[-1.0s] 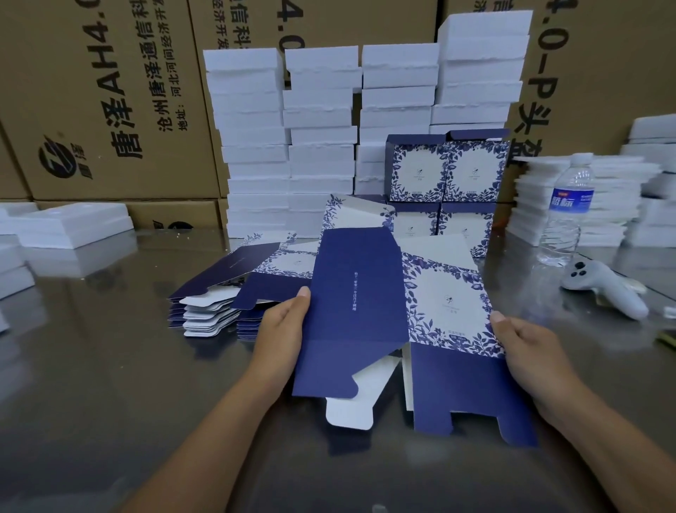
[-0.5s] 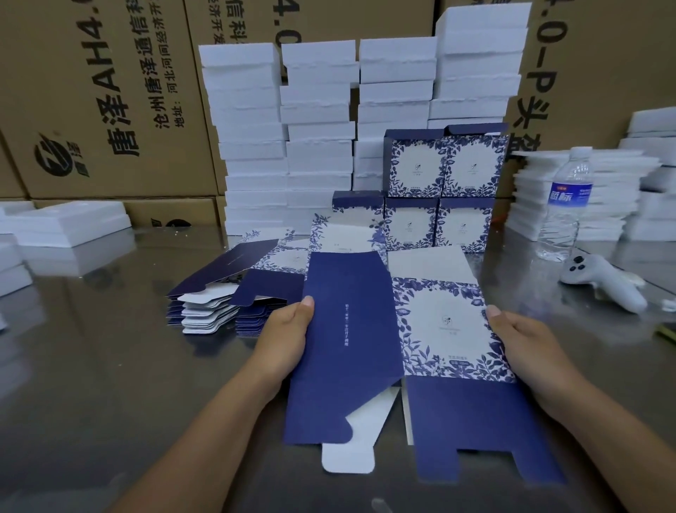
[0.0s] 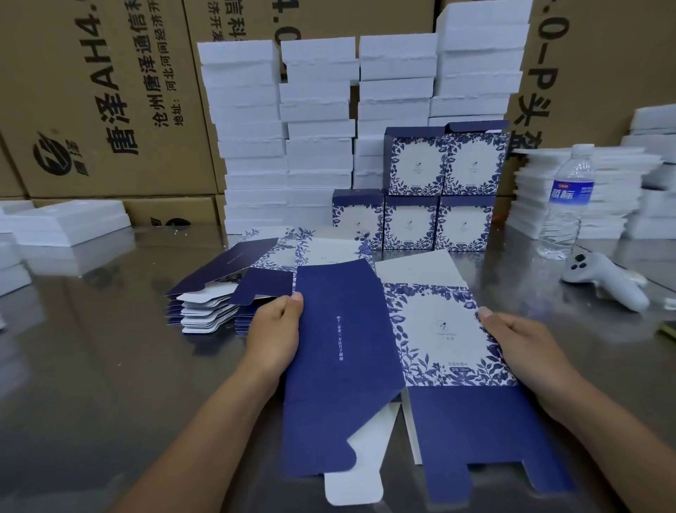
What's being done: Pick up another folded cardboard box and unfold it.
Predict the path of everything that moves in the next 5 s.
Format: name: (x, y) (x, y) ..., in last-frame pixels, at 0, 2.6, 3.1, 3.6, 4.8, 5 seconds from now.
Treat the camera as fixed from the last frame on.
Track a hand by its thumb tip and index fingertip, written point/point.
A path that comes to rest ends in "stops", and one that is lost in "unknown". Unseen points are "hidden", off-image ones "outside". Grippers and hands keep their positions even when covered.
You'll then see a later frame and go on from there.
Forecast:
navy floral cardboard box: (397, 354) (421, 304) (433, 327) (426, 354) (426, 356) (429, 351)
left hand: (298, 291)/(303, 320) (357, 292)/(346, 271) (357, 303)/(371, 296) (355, 323)/(356, 307) (311, 284)/(333, 312) (317, 288)/(317, 320)

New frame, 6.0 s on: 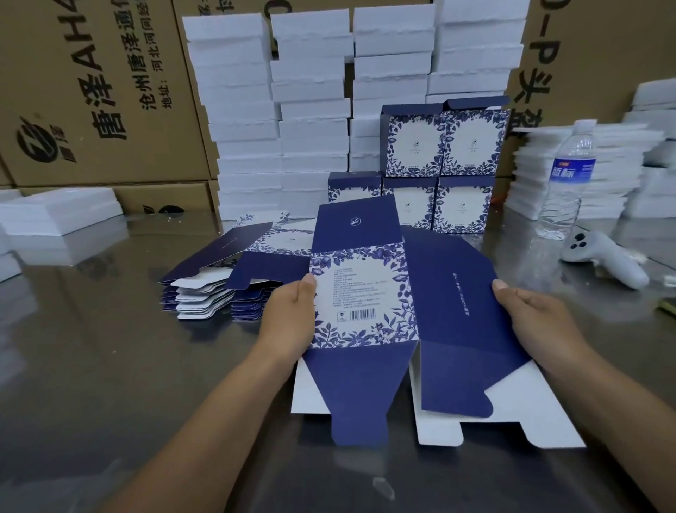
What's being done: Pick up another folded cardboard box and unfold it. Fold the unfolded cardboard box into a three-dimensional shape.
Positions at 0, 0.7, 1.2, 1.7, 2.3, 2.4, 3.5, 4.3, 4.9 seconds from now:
navy floral cardboard box: (415, 312) (423, 297) (400, 286) (418, 276) (413, 277) (418, 273) (404, 281) (416, 273) (392, 272)
left hand: (308, 270)/(301, 302) (319, 277)/(333, 306) (300, 270)/(304, 296) (317, 274)/(336, 300) (311, 268)/(326, 295) (315, 267)/(340, 294) (335, 264)/(354, 250) (369, 331)/(368, 254) (372, 297)/(343, 250)
right hand: (489, 278)/(479, 312) (506, 275)/(500, 307) (482, 284)/(474, 310) (499, 278)/(492, 309) (495, 281)/(484, 315) (498, 279)/(487, 313) (471, 290)/(454, 304) (487, 277)/(454, 292) (474, 280)/(434, 302)

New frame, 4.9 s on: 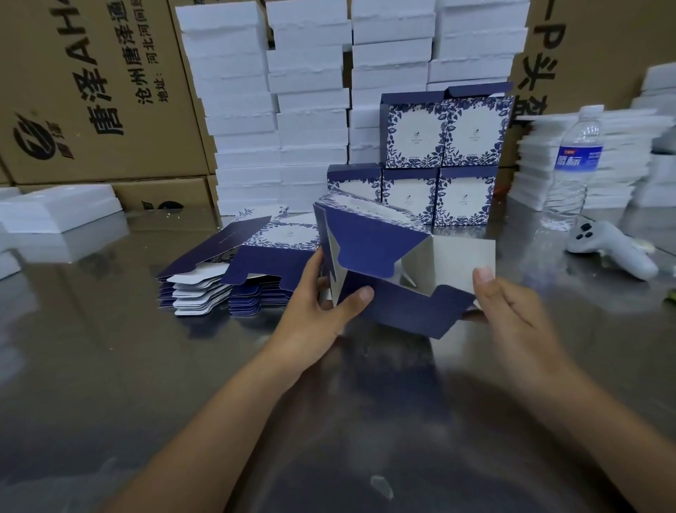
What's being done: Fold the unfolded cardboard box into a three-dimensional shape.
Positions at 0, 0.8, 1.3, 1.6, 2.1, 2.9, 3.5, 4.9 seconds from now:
navy floral cardboard box: (391, 264) (387, 262) (408, 261) (405, 260) (412, 261) (411, 263) (409, 262) (397, 281)
left hand: (370, 290)/(341, 243) (334, 269)/(346, 290) (373, 301)/(360, 291) (375, 303)/(361, 291) (387, 308)/(375, 298) (412, 316)/(409, 313) (397, 317)/(369, 301) (387, 261)/(355, 230)
right hand: (475, 271)/(434, 295) (422, 303)/(437, 280) (452, 293)/(462, 324) (436, 295)/(445, 329) (426, 300)/(439, 337) (413, 319)/(427, 346) (417, 317)/(433, 340) (454, 286)/(451, 296)

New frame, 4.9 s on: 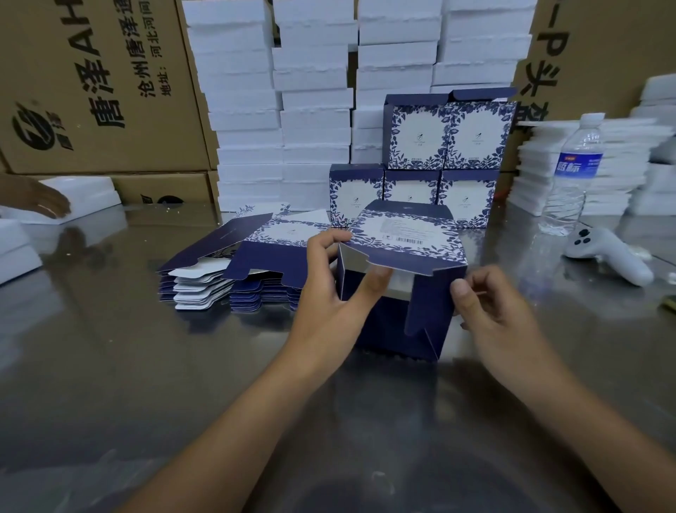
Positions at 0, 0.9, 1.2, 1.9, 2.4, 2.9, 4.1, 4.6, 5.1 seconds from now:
navy floral cardboard box: (401, 280) (406, 278) (407, 278) (406, 277) (392, 271) (381, 270) (432, 290) (425, 293) (423, 291)
left hand: (393, 259)/(361, 228) (400, 273)/(368, 240) (401, 275)/(369, 242) (398, 276)/(367, 242) (379, 260)/(350, 237) (352, 243)/(333, 232) (405, 295)/(383, 260) (377, 269)/(348, 300) (374, 270)/(347, 301)
right hand: (458, 286)/(452, 296) (447, 291)/(476, 320) (446, 290)/(474, 320) (437, 310)/(445, 332) (433, 317)/(441, 336) (423, 325)/(451, 346) (475, 258)/(474, 257) (499, 257)/(464, 255) (486, 262)/(457, 256)

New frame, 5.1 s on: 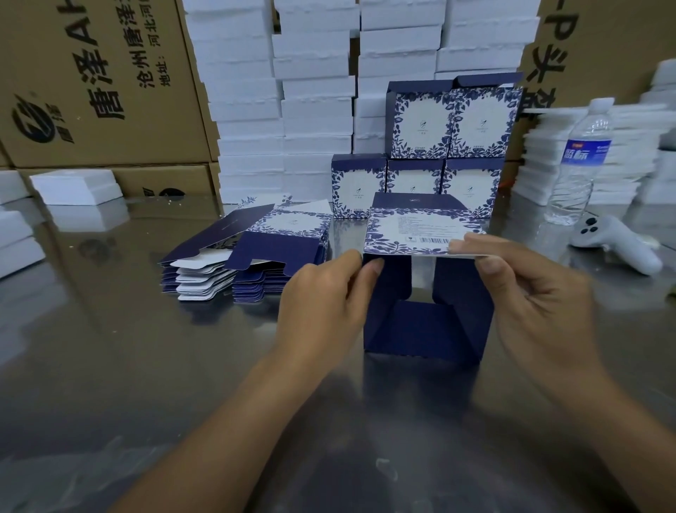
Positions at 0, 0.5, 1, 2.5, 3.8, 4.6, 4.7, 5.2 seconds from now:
left hand: (378, 259)/(350, 290) (386, 276)/(349, 308) (389, 297)/(353, 324) (373, 218)/(374, 198) (398, 256)/(411, 249) (389, 251)/(413, 248) (387, 250)/(415, 246) (381, 248)/(407, 240)
right hand: (493, 247)/(463, 242) (486, 250)/(467, 240) (484, 248)/(463, 242) (515, 225)/(469, 260) (451, 249)/(453, 251) (467, 256)/(460, 248) (471, 256)/(461, 245) (484, 249)/(469, 250)

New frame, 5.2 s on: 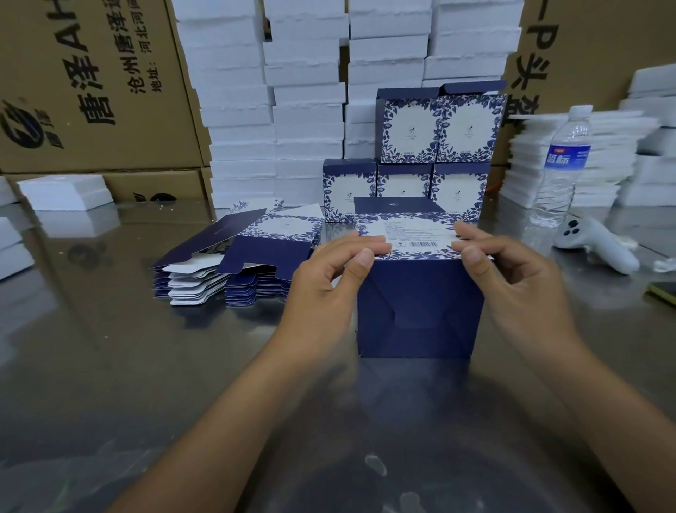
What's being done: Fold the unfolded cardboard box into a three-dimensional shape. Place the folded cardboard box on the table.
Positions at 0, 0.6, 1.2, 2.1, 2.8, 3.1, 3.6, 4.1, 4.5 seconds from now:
navy floral cardboard box: (416, 278) (413, 278) (409, 280) (403, 280) (382, 257) (399, 238) (424, 225) (398, 269) (412, 279)
left hand: (369, 251)/(393, 243) (376, 262)/(385, 242) (381, 275)/(355, 224) (366, 257)/(342, 218) (311, 260)/(331, 251) (310, 263)/(328, 254) (285, 233)/(301, 225) (371, 252)/(368, 208) (390, 260)/(395, 267)
right hand: (466, 251)/(453, 252) (463, 261)/(458, 245) (418, 286)/(455, 233) (451, 262)/(468, 222) (446, 262)/(426, 265) (450, 262)/(463, 232) (489, 235)/(504, 214) (446, 261)/(465, 227) (430, 268)/(428, 254)

